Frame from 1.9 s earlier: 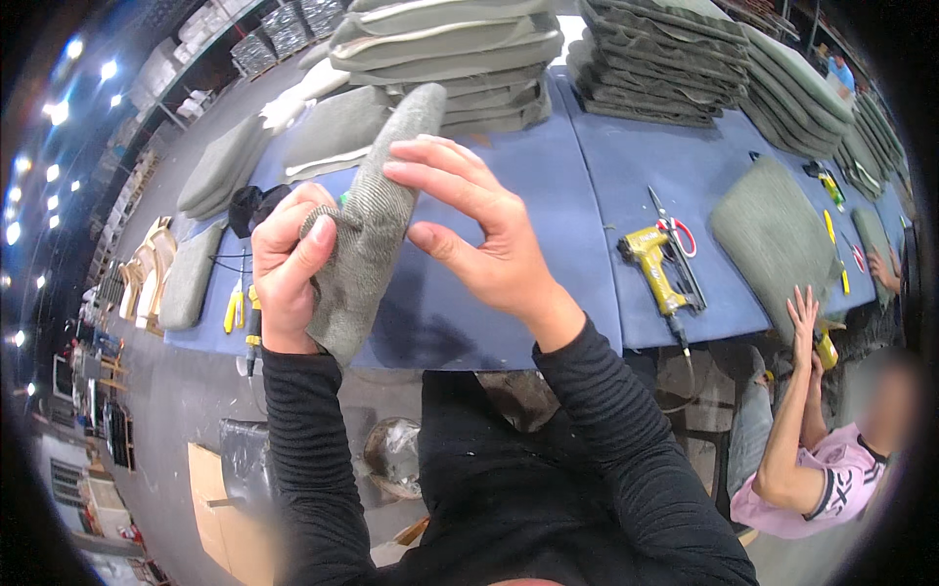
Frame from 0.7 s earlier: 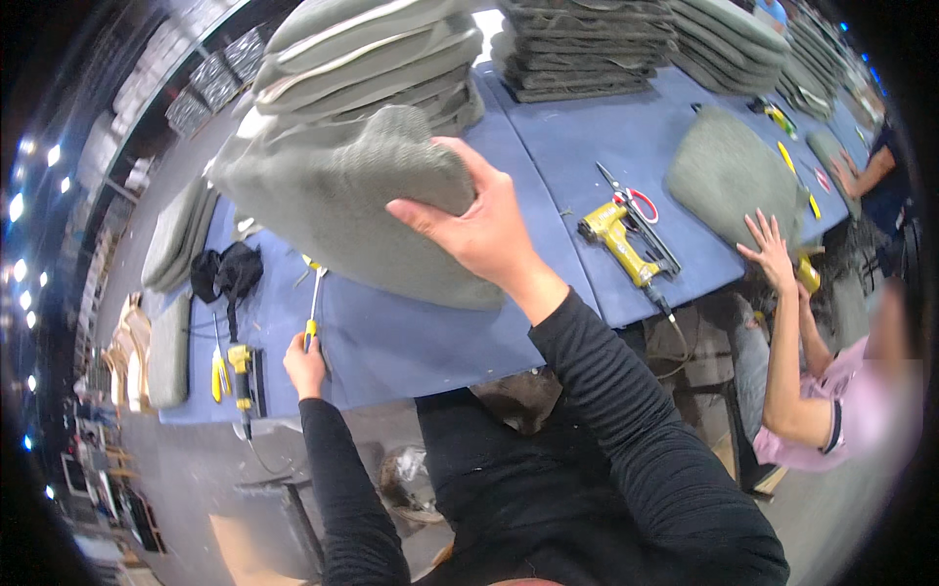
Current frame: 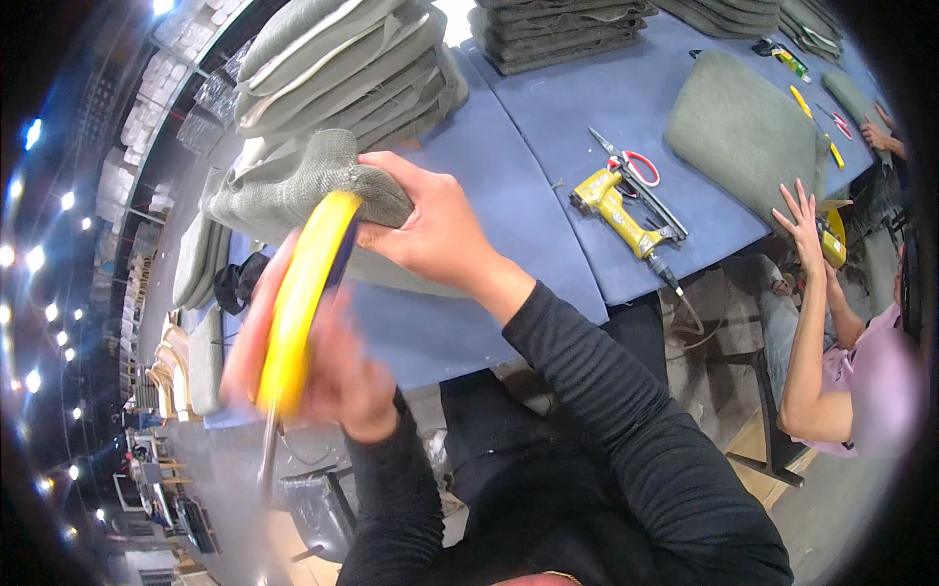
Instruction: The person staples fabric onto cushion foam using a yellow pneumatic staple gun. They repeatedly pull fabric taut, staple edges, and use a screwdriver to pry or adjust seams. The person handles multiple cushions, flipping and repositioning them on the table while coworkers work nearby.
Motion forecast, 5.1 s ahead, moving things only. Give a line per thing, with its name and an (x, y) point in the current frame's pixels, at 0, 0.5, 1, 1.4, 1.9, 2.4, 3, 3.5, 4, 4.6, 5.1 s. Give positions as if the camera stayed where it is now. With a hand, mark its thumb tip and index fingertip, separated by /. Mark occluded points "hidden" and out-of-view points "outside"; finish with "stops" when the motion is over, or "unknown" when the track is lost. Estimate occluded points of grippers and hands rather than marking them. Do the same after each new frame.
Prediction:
grey-green fabric seat cushion: (301, 202) (316, 207) (291, 215) (273, 263) (337, 293) (434, 298) (457, 301) (472, 293) (471, 275) (479, 267) (489, 245)
yellow-handled screwdriver: (286, 374) (251, 430) (294, 349) (266, 345) (284, 343) (298, 341) stops
yellow pneumatic staple gun: (622, 212) (622, 212) (622, 212) (622, 212) (622, 212) (622, 212) (621, 218) (664, 326) (629, 321) (648, 314) (642, 286)
left hand: (308, 310)/(227, 292) (274, 298)/(242, 254) (329, 296)/(287, 261) (292, 333)/(282, 329) (256, 336)/(275, 313) (487, 357)/(472, 340) (563, 319)/(545, 322) (475, 394)/(469, 334) (480, 362)/(472, 308) (596, 266)/(576, 247) (589, 244)/(569, 246)
right hand: (345, 224)/(363, 162) (346, 221)/(368, 158) (360, 218)/(375, 161) (343, 287)/(351, 219) (433, 255)/(394, 216) (671, 259)/(658, 231) (625, 243)/(630, 204) (645, 337)/(648, 320) (614, 343)/(618, 326) (627, 337)/(631, 318) (625, 313)/(627, 279)

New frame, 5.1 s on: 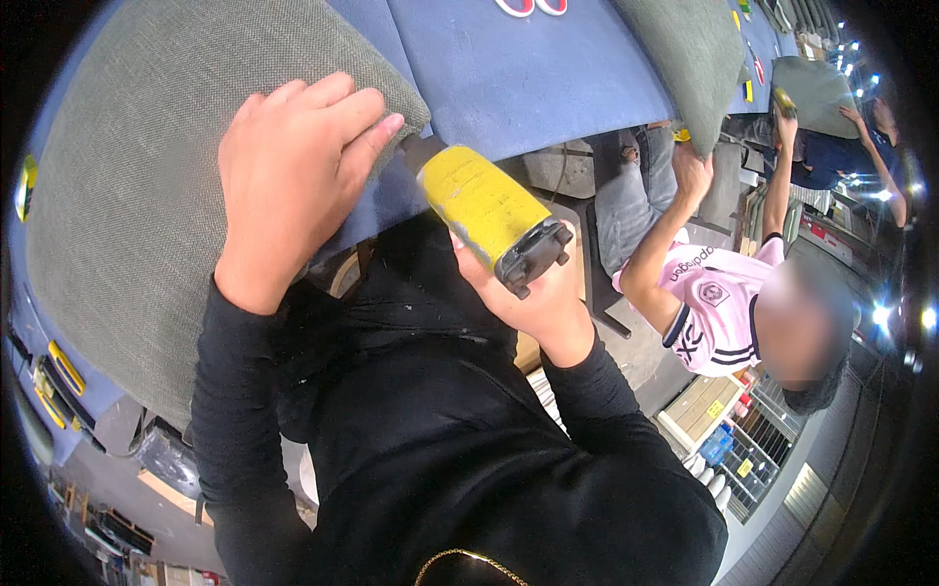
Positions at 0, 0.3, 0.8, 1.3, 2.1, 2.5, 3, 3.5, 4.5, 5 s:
grey-green fabric seat cushion: (191, 161) (184, 169) (158, 221) (148, 215) (149, 204) (149, 175) (154, 193) (164, 178) (187, 201) (180, 208)
yellow pneumatic staple gun: (489, 214) (470, 230) (430, 239) (426, 254) (478, 232) (458, 227) (463, 236) (470, 222) (442, 239) (425, 247)
left hand: (393, 124)/(351, 127) (383, 136)/(337, 146) (342, 185)/(302, 187) (327, 182)/(281, 194) (364, 162)/(315, 167) (365, 161)/(322, 166) (353, 171)/(309, 173) (359, 177)/(321, 175) (344, 180)/(308, 184) (339, 188)/(313, 187)
right hand: (452, 253)/(463, 202) (444, 275)/(450, 219) (400, 280)/(401, 250) (401, 294)/(404, 247) (452, 266)/(450, 235) (430, 259)/(425, 225) (437, 273)/(432, 241) (436, 257)/(436, 225) (420, 269)/(415, 243) (396, 276)/(398, 250)

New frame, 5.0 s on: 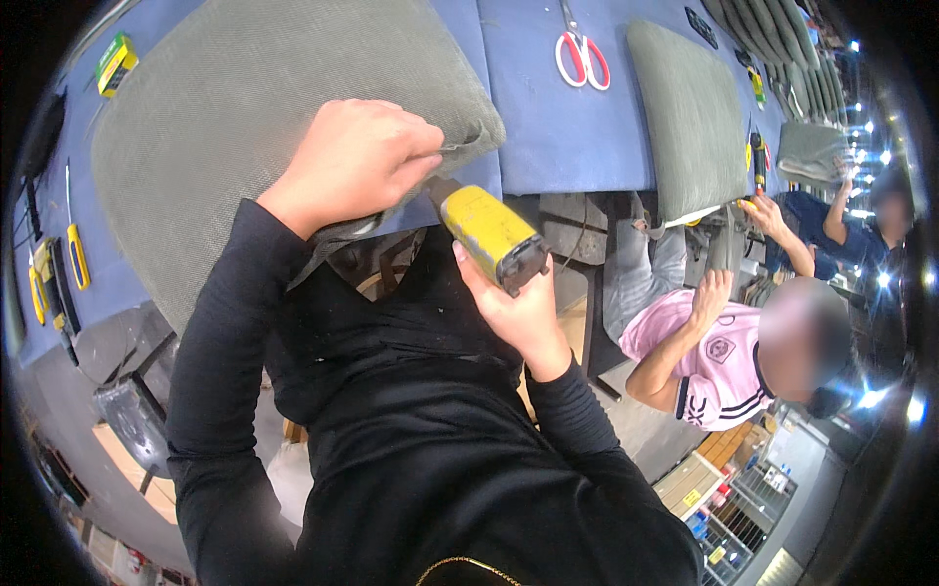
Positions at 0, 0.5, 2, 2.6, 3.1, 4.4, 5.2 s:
grey-green fabric seat cushion: (279, 125) (268, 115) (306, 111) (313, 91) (317, 73) (347, 55) (326, 70)
yellow pneumatic staple gun: (490, 234) (476, 251) (534, 216) (527, 200) (502, 226) (465, 241) (473, 252)
left hand: (430, 162)/(408, 154) (416, 164)/(391, 162) (176, 247)/(171, 227) (439, 148)/(400, 139) (423, 134)/(389, 146) (413, 138)/(392, 149) (414, 146)/(380, 154)
right hand: (455, 258)/(462, 236) (445, 276)/(451, 245) (513, 218)/(507, 210) (499, 215)/(497, 212) (468, 257)/(479, 222) (442, 277)/(468, 200) (452, 281)/(466, 226)

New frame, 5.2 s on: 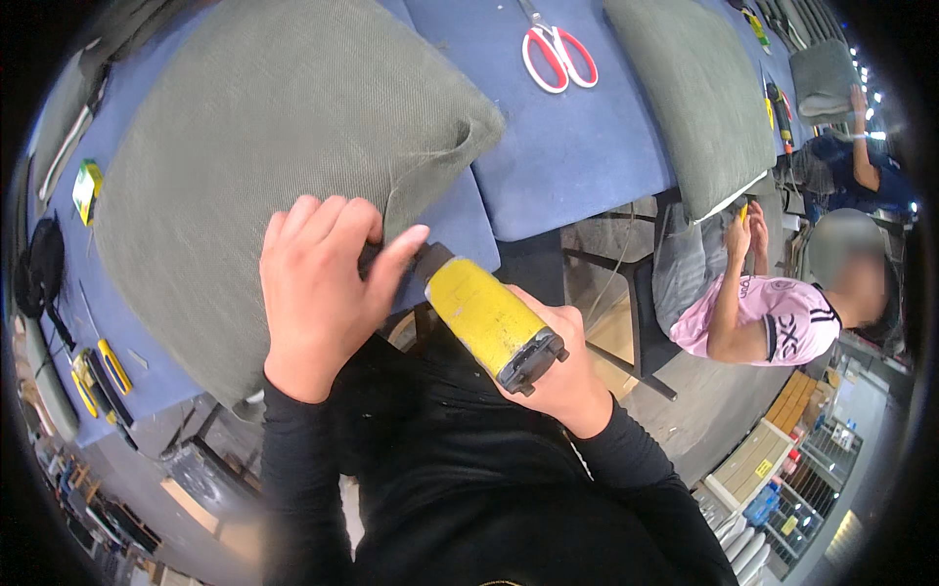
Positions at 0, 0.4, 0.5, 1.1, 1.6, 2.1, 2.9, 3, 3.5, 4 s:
grey-green fabric seat cushion: (279, 168) (278, 179) (278, 176) (269, 166) (248, 168) (271, 179) (322, 137) (334, 117) (327, 142) (388, 126)
yellow pneumatic staple gun: (490, 321) (484, 304) (478, 310) (496, 314) (495, 275) (486, 290) (489, 205) (493, 196) (500, 251) (681, 173)
left hand: (400, 225)/(364, 245) (387, 211)/(363, 235) (385, 214)/(361, 238) (384, 216)/(363, 239) (401, 227)/(365, 241) (399, 215)/(376, 232) (432, 173)/(405, 188) (436, 161)/(408, 176) (401, 213)/(385, 184) (392, 160)/(376, 142)
right hand: (473, 355)/(477, 296) (460, 337)/(465, 289) (462, 339)/(464, 294) (467, 339)/(466, 298) (470, 312)/(471, 284) (462, 324)/(464, 284) (488, 244)/(487, 222) (490, 232)/(491, 215) (507, 289)/(506, 259) (666, 216)/(692, 177)

